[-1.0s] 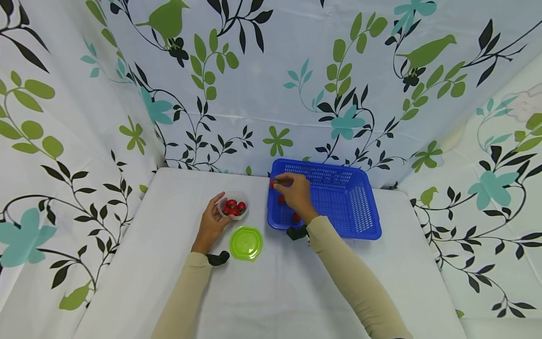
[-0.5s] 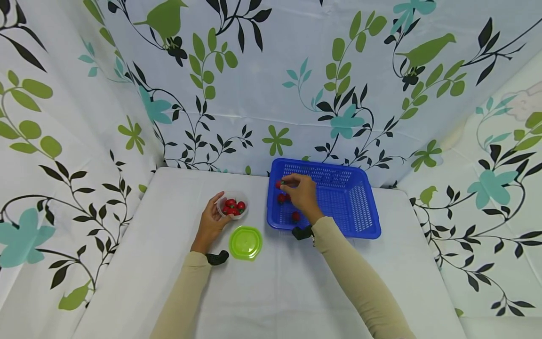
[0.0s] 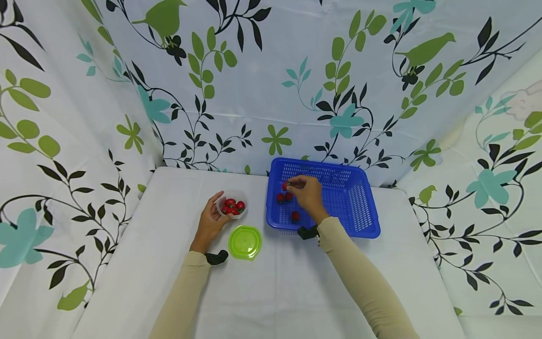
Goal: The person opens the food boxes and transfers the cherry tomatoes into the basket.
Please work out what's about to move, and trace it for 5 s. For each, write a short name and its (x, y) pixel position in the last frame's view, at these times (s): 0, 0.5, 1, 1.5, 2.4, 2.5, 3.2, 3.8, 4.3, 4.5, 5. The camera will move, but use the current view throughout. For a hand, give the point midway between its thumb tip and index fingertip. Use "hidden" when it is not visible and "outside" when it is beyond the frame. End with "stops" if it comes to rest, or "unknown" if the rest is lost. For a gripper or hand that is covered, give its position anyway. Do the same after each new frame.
red cherry tomato: (285, 186) (292, 187) (295, 189) (297, 193) stops
right hand: (283, 185) (290, 186) (293, 187) (294, 191) (293, 195) (293, 195) (293, 193) (294, 183) (280, 178) (272, 177) (251, 184)

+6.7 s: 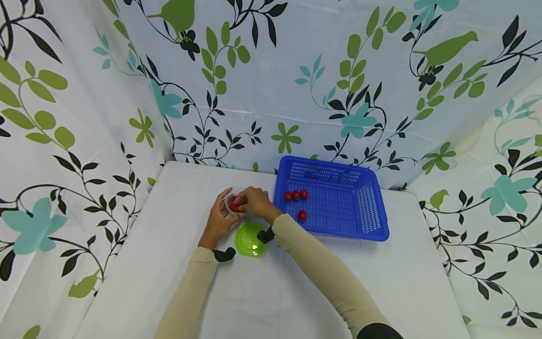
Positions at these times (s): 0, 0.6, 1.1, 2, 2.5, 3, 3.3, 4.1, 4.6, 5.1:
red cherry tomato: (235, 206) (234, 203) (234, 202) (241, 193) (248, 189) (256, 187) (260, 186) (278, 183) (289, 182) (299, 184)
right hand: (233, 206) (229, 205) (229, 202) (237, 191) (244, 188) (252, 186) (256, 185) (274, 182) (285, 181) (295, 183)

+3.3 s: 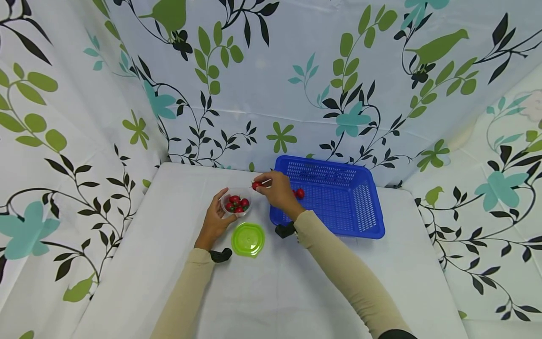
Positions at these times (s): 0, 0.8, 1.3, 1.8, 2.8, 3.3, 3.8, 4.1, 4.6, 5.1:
red cherry tomato: (256, 186) (273, 182) (285, 181) (295, 183) (306, 186) (309, 188) (311, 189) (310, 190) (310, 192) (309, 194)
right hand: (252, 185) (269, 182) (281, 181) (290, 183) (301, 185) (305, 186) (307, 188) (306, 189) stops

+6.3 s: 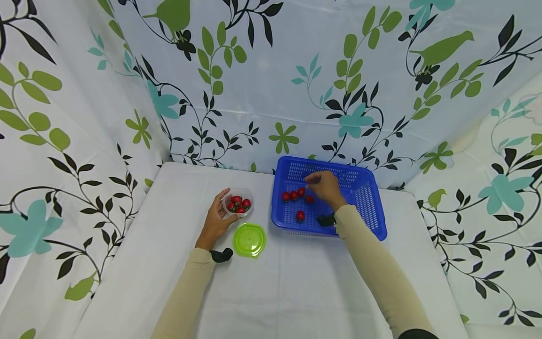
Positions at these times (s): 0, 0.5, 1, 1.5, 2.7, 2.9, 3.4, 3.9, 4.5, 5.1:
right hand: (303, 184) (283, 178) (263, 181) (250, 186) (234, 196) (233, 198) (232, 199) (231, 203) (231, 200) (233, 194)

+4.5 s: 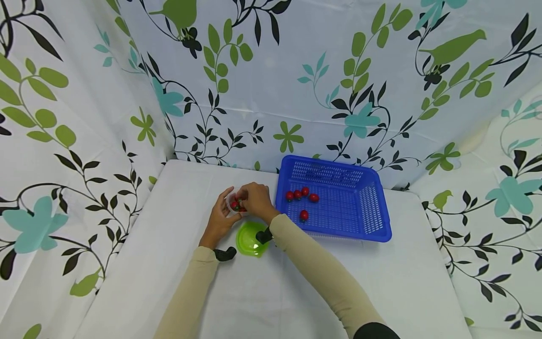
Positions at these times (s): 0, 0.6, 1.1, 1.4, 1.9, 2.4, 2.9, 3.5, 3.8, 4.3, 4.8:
cherry tomato with green stem: (240, 201) (244, 193) (248, 189) (252, 188) (257, 185) (262, 183) (270, 181) (281, 180) (287, 180) (296, 181) (302, 184)
right hand: (235, 199) (237, 193) (241, 188) (244, 186) (250, 184) (256, 182) (264, 180) (275, 178) (281, 178) (291, 180) (298, 183)

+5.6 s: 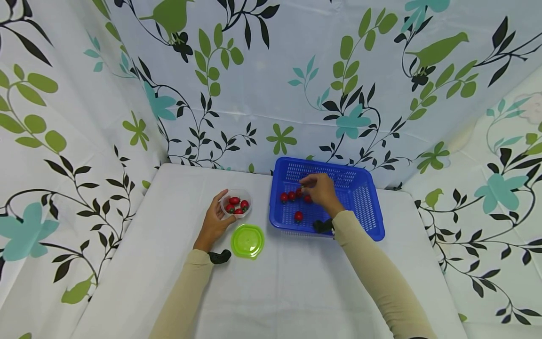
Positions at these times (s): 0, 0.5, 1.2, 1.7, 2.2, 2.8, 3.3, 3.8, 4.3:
right hand: (297, 187) (303, 186) (305, 186) (305, 188) (305, 189) (307, 192) (310, 190) (299, 177) (278, 175)

